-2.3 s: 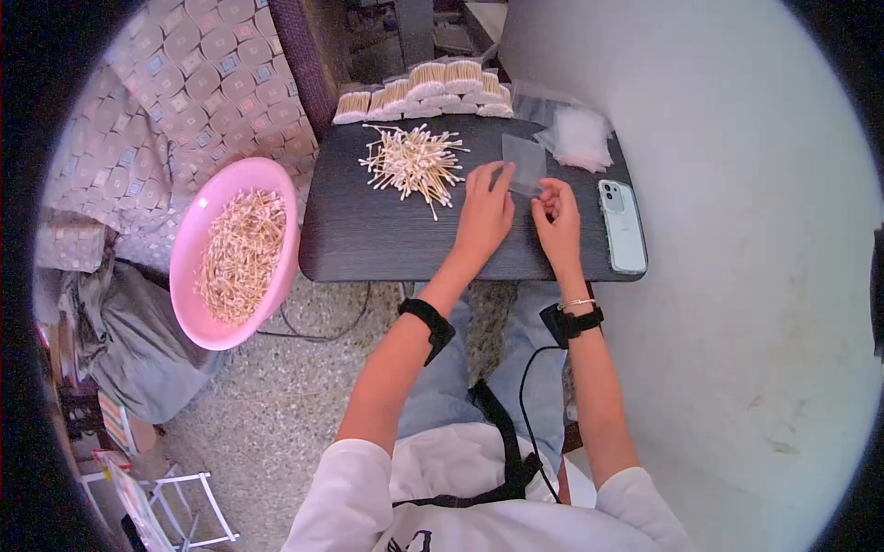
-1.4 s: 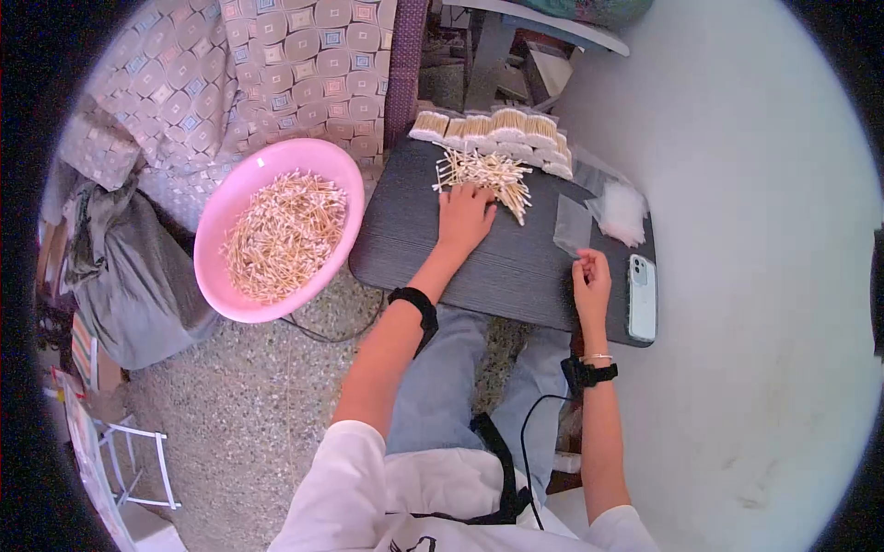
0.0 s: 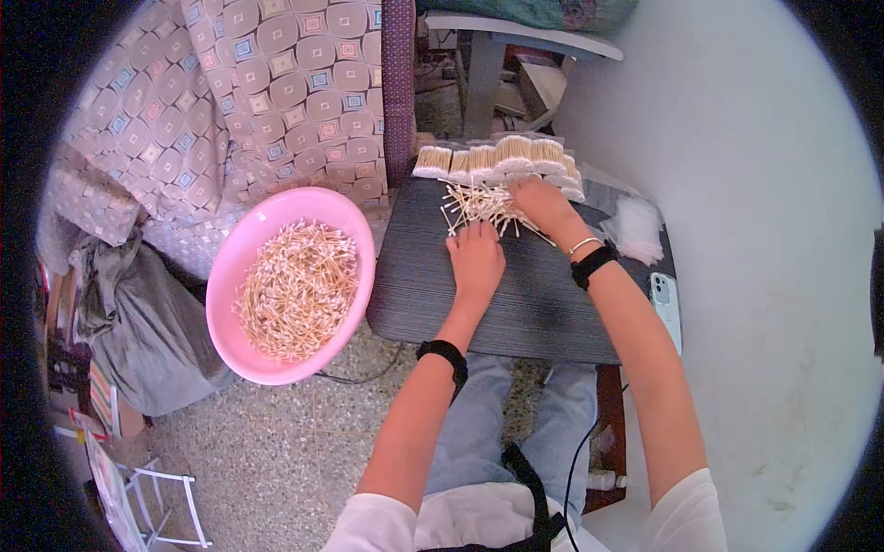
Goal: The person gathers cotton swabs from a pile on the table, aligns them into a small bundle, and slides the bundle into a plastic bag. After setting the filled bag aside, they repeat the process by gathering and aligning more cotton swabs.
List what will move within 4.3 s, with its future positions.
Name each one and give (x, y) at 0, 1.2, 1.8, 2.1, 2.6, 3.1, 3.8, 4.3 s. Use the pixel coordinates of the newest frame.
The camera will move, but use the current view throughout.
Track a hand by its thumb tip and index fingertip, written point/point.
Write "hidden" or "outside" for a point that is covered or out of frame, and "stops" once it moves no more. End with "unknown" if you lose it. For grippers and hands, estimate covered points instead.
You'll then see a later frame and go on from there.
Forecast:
small bunch of cotton swabs: hidden (535, 198) (547, 164) (555, 182) (549, 266) (511, 278) (530, 295) (519, 290)
left hand: (491, 243)/(492, 235) (530, 251)/(524, 220) (513, 246)/(513, 224) (508, 254)/(511, 247) (510, 248)/(520, 235) (494, 244)/(493, 229) (525, 303)/(534, 276) (529, 301)/(532, 257)
right hand: (517, 199)/(516, 193) (536, 201)/(533, 194) (557, 174)/(557, 170) (566, 192)/(568, 189) (566, 267)/(567, 267) (534, 284)/(532, 272) (534, 318)/(544, 285) (528, 301)/(528, 268)

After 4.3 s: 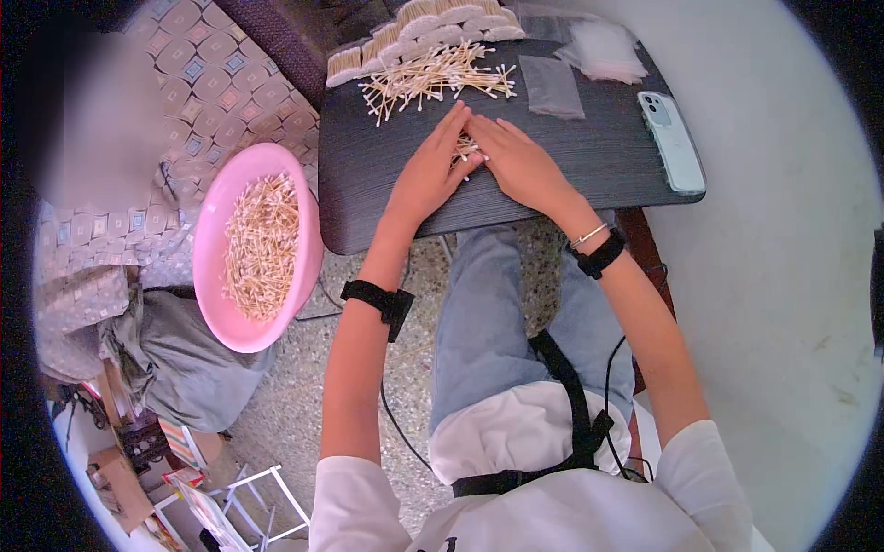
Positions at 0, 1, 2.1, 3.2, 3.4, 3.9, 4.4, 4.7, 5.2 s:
left hand: (483, 157)/(466, 107) (463, 148)/(462, 119) (477, 167)/(467, 125) (471, 160)/(467, 133) (469, 160)/(467, 144) (468, 154)/(463, 144) (477, 153)/(468, 136) (473, 146)/(463, 134) (473, 146)/(466, 135)
right hand: (485, 158)/(469, 121) (473, 161)/(472, 127) (485, 147)/(479, 140) (481, 153)/(483, 135) (484, 150)/(489, 128) (480, 156)/(482, 140) (485, 140)/(487, 134) stops

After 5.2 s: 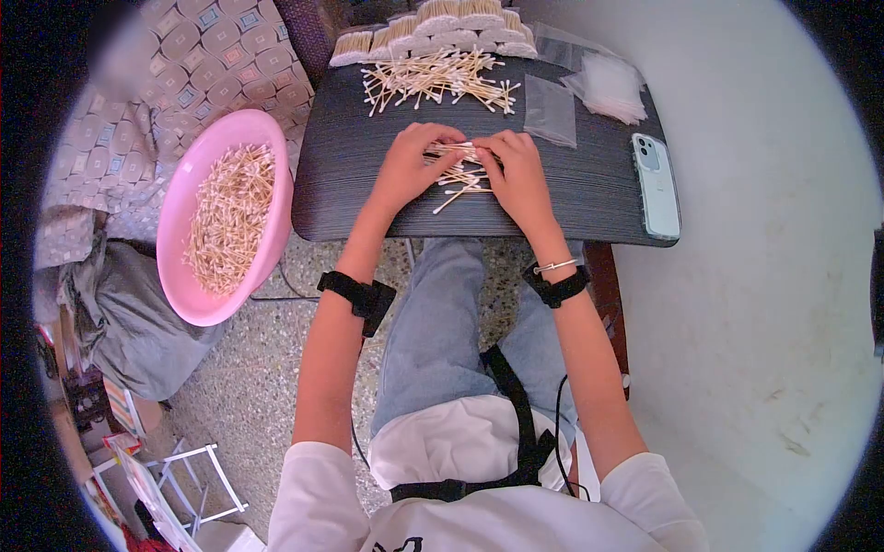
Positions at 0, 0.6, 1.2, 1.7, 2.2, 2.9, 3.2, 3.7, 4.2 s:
left hand: (462, 155)/(458, 142) (455, 151)/(456, 144) (459, 156)/(461, 137) (464, 152)/(460, 124) (459, 154)/(467, 128) (465, 155)/(468, 132) (461, 154)/(460, 141) stops
right hand: (478, 153)/(477, 146) (497, 148)/(488, 138) (497, 155)/(493, 143) (497, 149)/(493, 144) (487, 152)/(484, 144) (495, 148)/(492, 142) (497, 149)/(493, 143) (491, 146)/(488, 141) (477, 151)/(482, 147)

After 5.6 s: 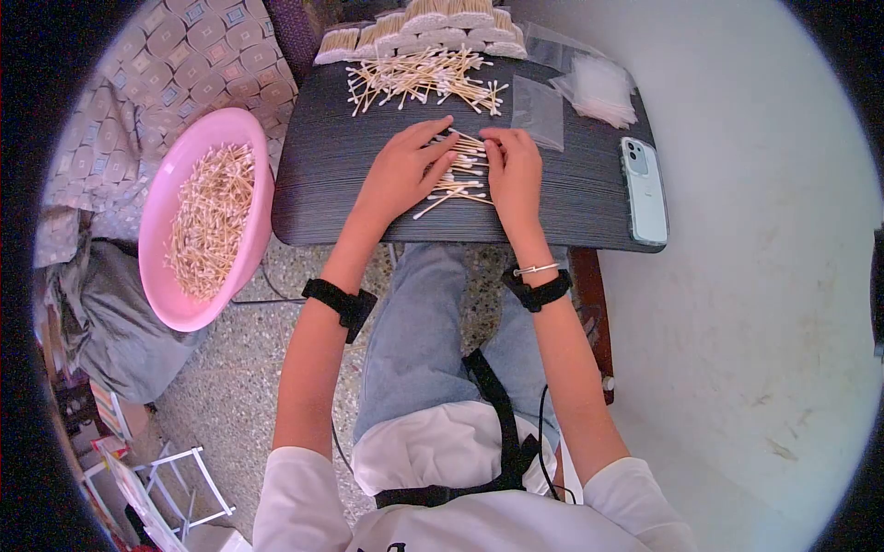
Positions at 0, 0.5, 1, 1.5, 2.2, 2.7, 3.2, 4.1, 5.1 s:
small bunch of cotton swabs: (463, 168) (466, 168) (462, 168) (454, 169) (453, 170) (451, 174) (444, 176) (450, 175) (458, 175)
left hand: (449, 157)/(454, 135) (453, 160)/(458, 134) (448, 155)/(456, 128) (439, 154)/(442, 128) (443, 188)/(442, 153) (430, 179)/(430, 157) (423, 173)/(423, 159) (414, 156)/(404, 132) (444, 171)/(441, 155)
right hand: (487, 141)/(484, 135) (495, 150)/(482, 135) (487, 157)/(471, 134) (469, 151)/(467, 141) (464, 161)/(463, 152) (464, 157)/(470, 151) (457, 169)/(461, 161) (490, 151)/(484, 142) (483, 156)/(471, 149)

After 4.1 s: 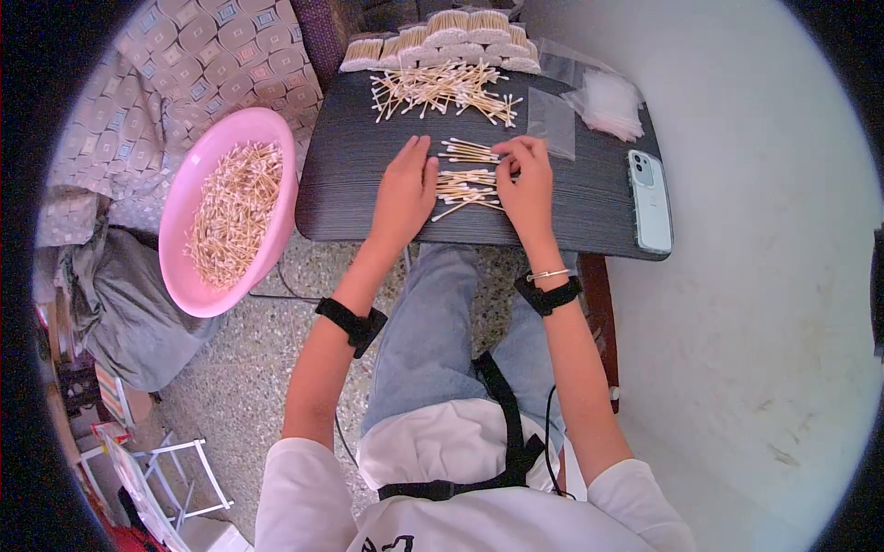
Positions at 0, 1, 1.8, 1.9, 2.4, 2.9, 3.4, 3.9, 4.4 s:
left hand: (434, 162)/(425, 140) (461, 177)/(459, 163) (460, 183)/(466, 163) (462, 185)/(469, 165) (459, 187)/(459, 179) (462, 186)/(464, 178) (462, 186)/(466, 174) (466, 179)/(461, 173) (469, 179)/(466, 173)
right hand: (504, 160)/(499, 151) (498, 164)/(487, 158) (479, 170)/(483, 167) (479, 169)/(482, 166) (470, 174)/(483, 174) (486, 185)/(486, 172) (488, 187)/(492, 182) (480, 188)/(485, 181) (479, 177)/(488, 174)

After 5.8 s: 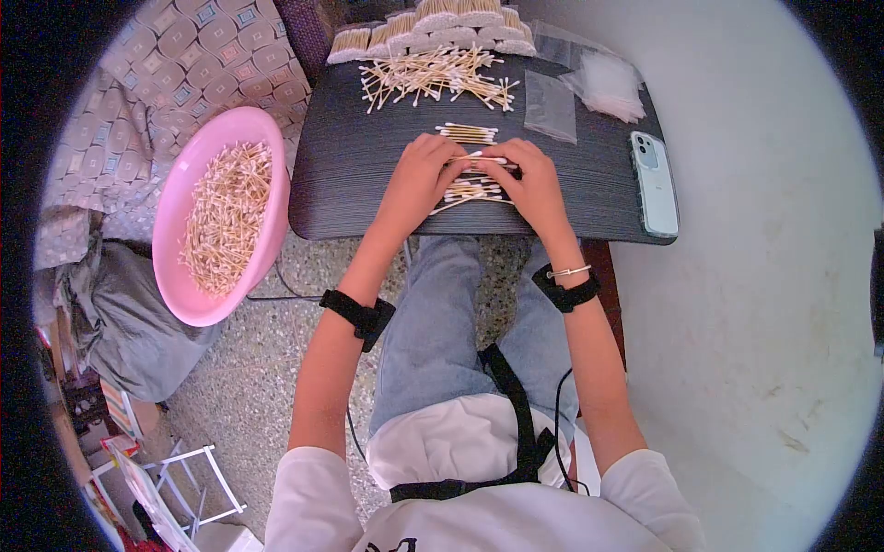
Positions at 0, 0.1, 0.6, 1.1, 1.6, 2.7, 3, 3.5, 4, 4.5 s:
left hand: (466, 166)/(460, 159) (465, 166)/(460, 157) (457, 157)/(459, 148) (451, 156)/(465, 138) (455, 149)/(456, 124) (467, 167)/(472, 152) (478, 178)/(481, 160) (458, 153)/(450, 152) (467, 159)/(460, 155) (482, 183)/(485, 165)
right hand: (481, 165)/(484, 159) (482, 165)/(485, 159) (489, 159)/(490, 157) (510, 148)/(511, 145) (489, 158)/(490, 152) (503, 150)/(496, 132) (515, 145)/(508, 128) (505, 150)/(504, 143) (504, 168)/(505, 158) (510, 168)/(515, 159)

